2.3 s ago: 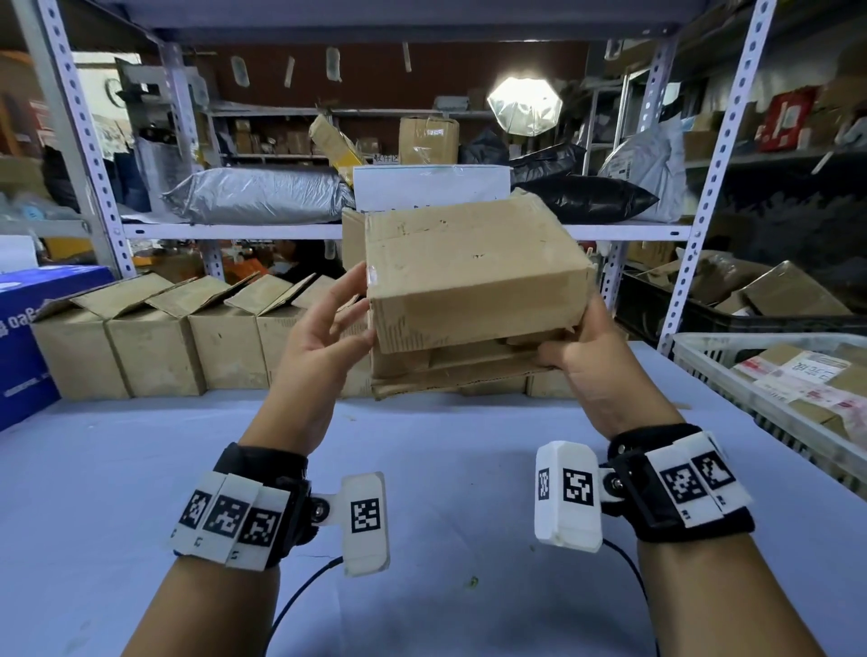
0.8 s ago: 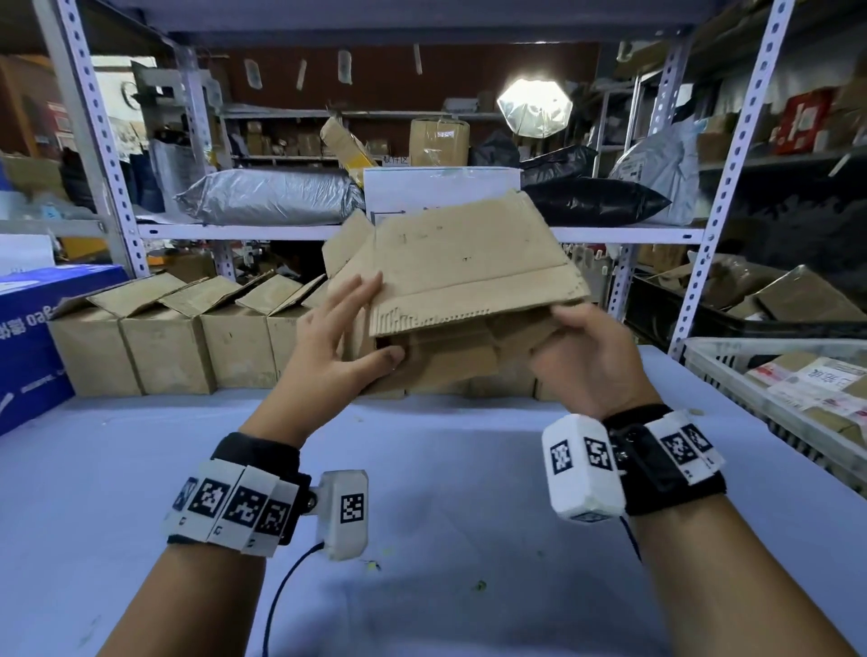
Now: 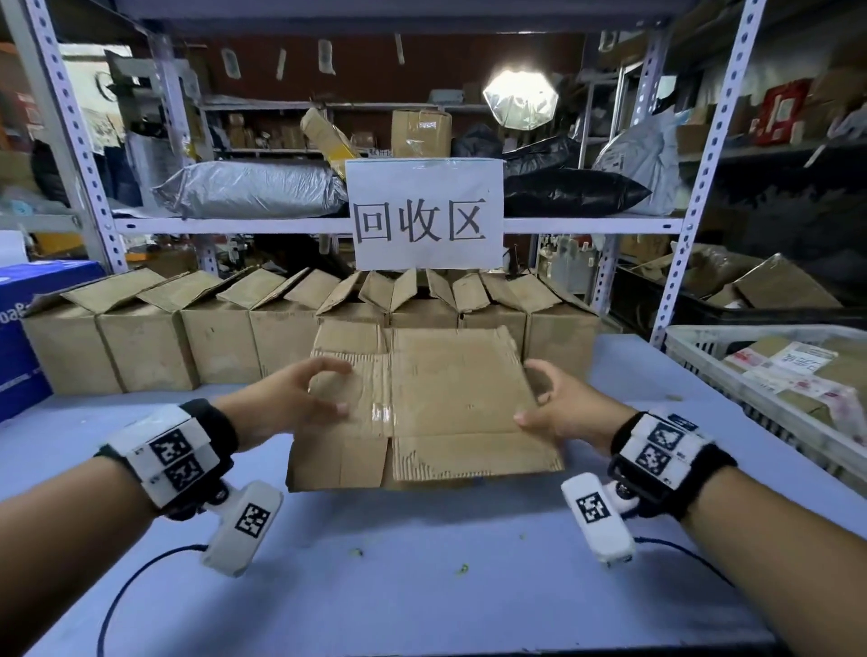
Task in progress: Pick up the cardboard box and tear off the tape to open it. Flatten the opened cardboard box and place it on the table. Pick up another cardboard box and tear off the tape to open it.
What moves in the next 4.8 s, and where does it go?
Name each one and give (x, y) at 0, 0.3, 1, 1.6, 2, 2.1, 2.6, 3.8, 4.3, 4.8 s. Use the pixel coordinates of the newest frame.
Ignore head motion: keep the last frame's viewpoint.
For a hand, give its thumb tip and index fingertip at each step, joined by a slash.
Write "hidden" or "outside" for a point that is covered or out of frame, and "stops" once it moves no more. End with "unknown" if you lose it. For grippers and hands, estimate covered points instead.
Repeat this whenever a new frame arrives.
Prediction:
brown cardboard box: (427, 406) (430, 453) (428, 464) stops
brown cardboard box with taped bottom: (76, 339) (76, 339) (76, 339) (59, 332) (23, 328) (34, 328) (65, 316) (86, 184) (355, 173) (460, 294)
left hand: (349, 411)/(356, 375) (356, 460)/(366, 424) (353, 406)/(354, 388) (64, 303)/(61, 294) (46, 301)/(38, 309) (38, 291)/(34, 302) (42, 271)/(42, 283) (19, 148)/(53, 183) (247, 161)/(276, 172) (407, 321)/(385, 279)
right hand: (513, 420)/(522, 368) (524, 464)/(513, 424) (482, 364)/(482, 363) (123, 302)/(133, 301) (67, 296)/(80, 298) (81, 304)/(94, 304) (92, 297)/(121, 306) (164, 195)/(160, 208) (451, 201)/(441, 197) (499, 265)/(517, 249)

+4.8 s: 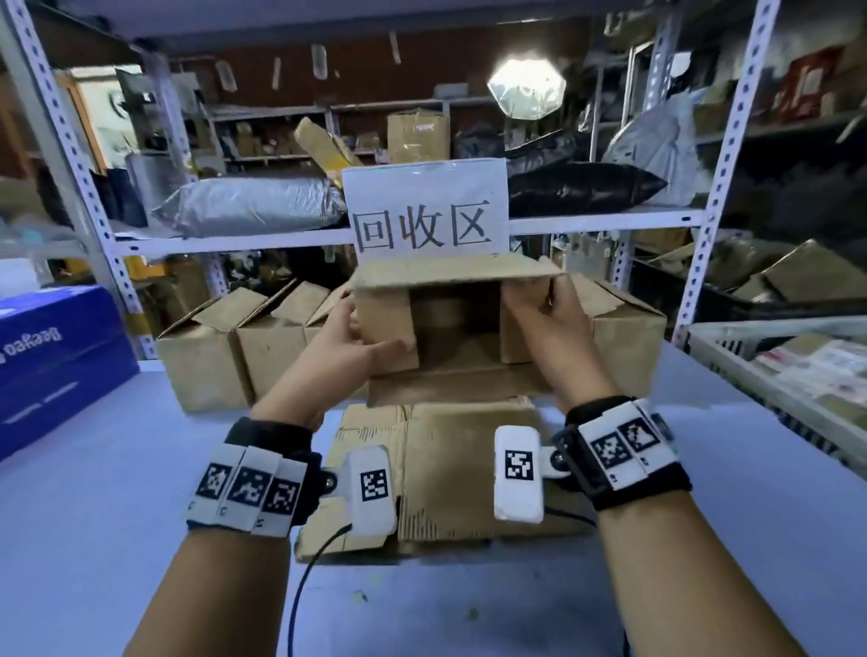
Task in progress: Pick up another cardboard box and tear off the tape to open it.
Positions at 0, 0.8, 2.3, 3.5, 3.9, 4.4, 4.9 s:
brown cardboard box with taped bottom: (454, 325) (408, 351) (394, 323) (412, 320) (410, 362) (430, 366) (433, 373)
left hand: (406, 344)/(382, 298) (333, 358)/(360, 294) (330, 350)/(333, 341) (347, 335)/(353, 318) (392, 350)/(385, 333) (409, 354)/(400, 333) (418, 362)/(407, 337)
right hand: (501, 281)/(521, 261) (530, 319)/(498, 278) (535, 359)/(505, 279) (544, 314)/(546, 307) (440, 332)/(491, 316) (499, 320)/(521, 332) (486, 321)/(517, 338)

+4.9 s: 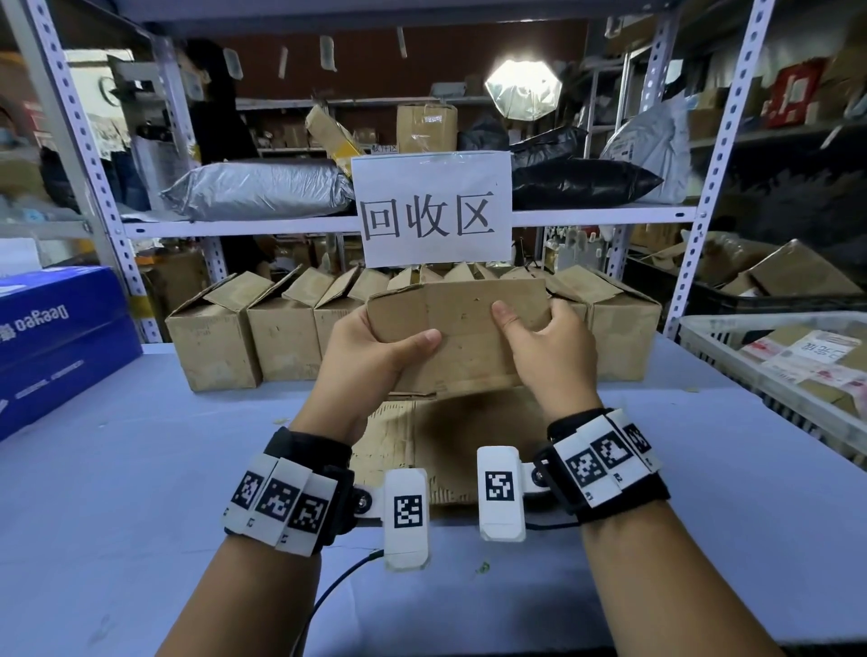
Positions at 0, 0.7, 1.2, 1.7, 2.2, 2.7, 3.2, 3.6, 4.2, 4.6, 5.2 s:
brown cardboard box with taped bottom: (458, 335) (459, 329) (464, 329) (463, 326) (460, 332) (444, 327) (432, 321) (433, 319) (434, 319) (430, 318) (424, 315)
left hand: (434, 334)/(423, 312) (439, 329)/(423, 303) (439, 333)/(424, 308) (437, 330)/(421, 307) (436, 330)/(420, 307) (412, 327)/(395, 304) (401, 319)/(383, 295) (402, 319)/(382, 293) (405, 321)/(384, 294) (399, 313)/(378, 288) (382, 308)/(362, 287)
right hand: (497, 298)/(524, 317) (511, 280)/(538, 319) (488, 294)/(535, 297) (529, 279)/(541, 307) (523, 290)/(540, 308) (492, 291)/(509, 304) (505, 274)/(498, 311) (489, 303)/(509, 314) (479, 312)/(504, 300) (483, 293)/(497, 301) (534, 279)/(516, 312)

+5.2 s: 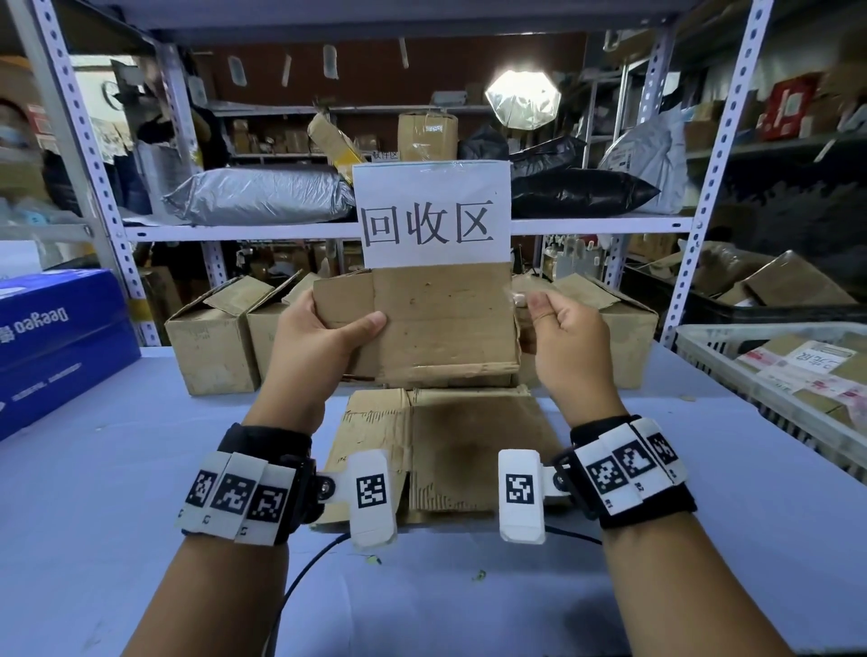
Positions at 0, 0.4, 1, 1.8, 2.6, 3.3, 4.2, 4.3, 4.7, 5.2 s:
brown cardboard box with taped bottom: (423, 322) (415, 314) (446, 304) (465, 339) (462, 342) (456, 344) (458, 345) (459, 345) stops
strip of clear packing tape: (520, 298) (525, 299) (529, 264) (514, 285) (492, 314) (493, 308) (501, 310) (505, 312) (526, 318) (510, 332)
left hand: (382, 315)/(363, 293) (364, 313)/(345, 293) (452, 310)/(423, 234) (467, 384)/(454, 256) (447, 392)/(452, 276) (440, 389)/(441, 281) (442, 393)/(449, 285) (445, 395)/(452, 285) (447, 399)/(457, 288) (458, 399)/(452, 293)
right hand: (532, 287)/(514, 320) (550, 283)/(523, 301) (565, 250)/(534, 266) (536, 264)/(552, 223) (489, 306)/(495, 304) (477, 316)/(483, 299) (501, 286)/(509, 322) (483, 310)/(510, 323) (533, 302)/(525, 319) (519, 312)/(508, 322)

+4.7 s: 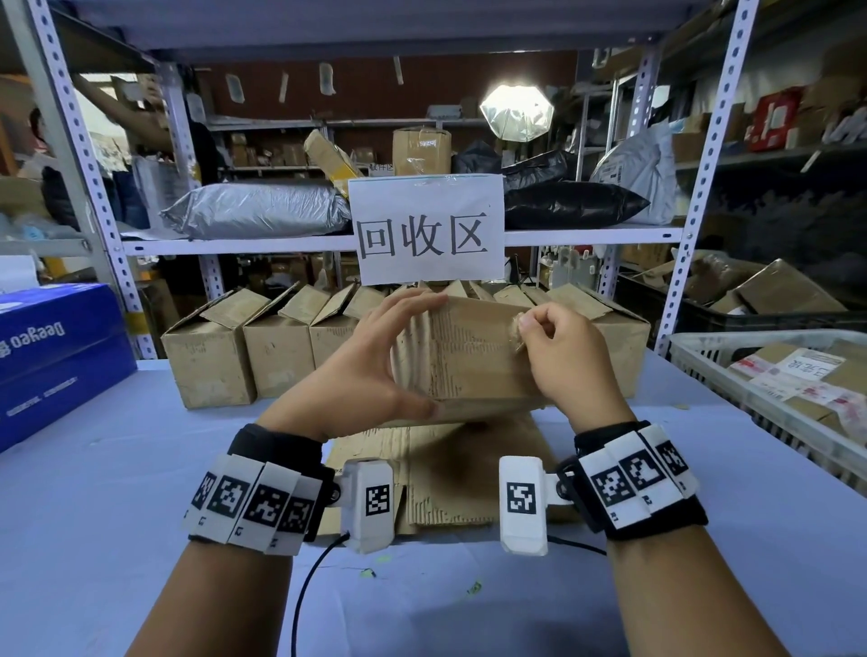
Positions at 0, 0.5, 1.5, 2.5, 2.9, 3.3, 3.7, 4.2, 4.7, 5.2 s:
strip of clear packing tape: (518, 329) (502, 343) (504, 341) (504, 333) (503, 333) (504, 332) (516, 330) (535, 332) stops
left hand: (440, 410)/(449, 301) (451, 410)/(445, 306) (444, 401)/(431, 306) (439, 406)/(431, 313) (437, 406)/(428, 314) (432, 412)/(432, 317) (441, 414)/(438, 321) (451, 413)/(450, 320) (425, 406)/(425, 323) (421, 412)/(420, 329)
right hand: (525, 313)/(517, 330) (511, 324)/(500, 333) (498, 327)/(514, 350) (511, 325)/(509, 334) (494, 350)/(507, 345) (511, 325)/(513, 347) (526, 323)/(551, 319) (516, 317)/(536, 336) (549, 334)/(553, 318) (512, 322)/(537, 355)

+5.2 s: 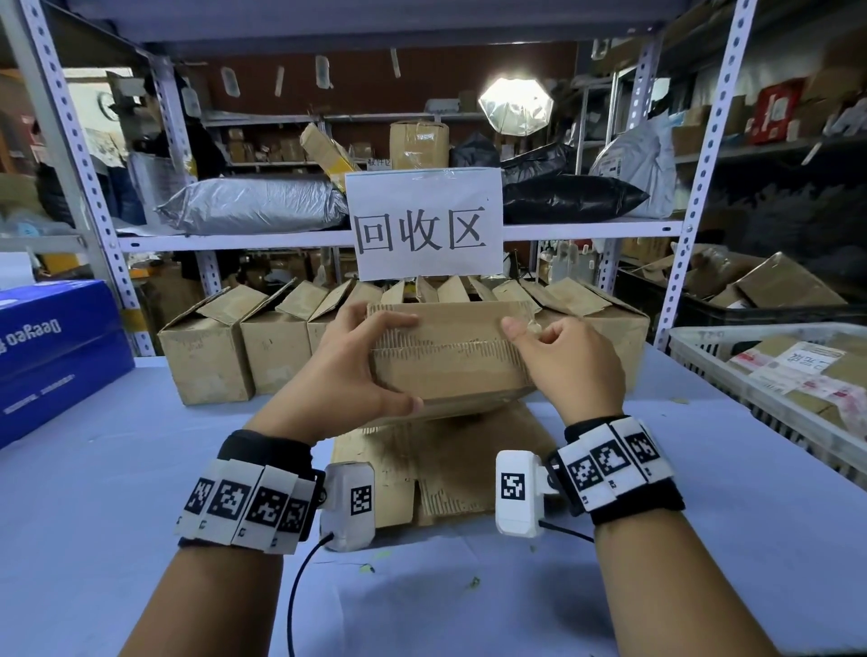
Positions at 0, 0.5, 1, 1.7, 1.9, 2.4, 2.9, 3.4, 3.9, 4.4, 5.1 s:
brown cardboard box with taped bottom: (447, 358) (442, 354) (421, 352) (421, 346) (421, 348) (423, 350) (423, 351) (418, 346) (423, 346) (427, 349) (428, 352)
strip of clear packing tape: (528, 329) (533, 338) (514, 332) (511, 335) (510, 337) (510, 350) (504, 356) (512, 366) (569, 350) (615, 429) hidden
left hand: (420, 408)/(418, 324) (403, 402)/(415, 328) (457, 419)/(436, 289) (458, 405)/(436, 286) (455, 405)/(435, 284) (456, 406)/(437, 287) (456, 406)/(435, 285) (450, 404)/(426, 284) (457, 406)/(438, 286) (462, 408)/(447, 291) (457, 409)/(451, 291)
right hand: (511, 317)/(535, 350) (536, 327)/(527, 349) (520, 314)/(501, 336) (513, 315)/(489, 312) (504, 323)/(506, 307) (510, 327)/(501, 335) (491, 330)/(485, 352) (523, 349)/(507, 356) (566, 343)/(572, 360) (627, 423)/(629, 418) (617, 378)/(621, 387)

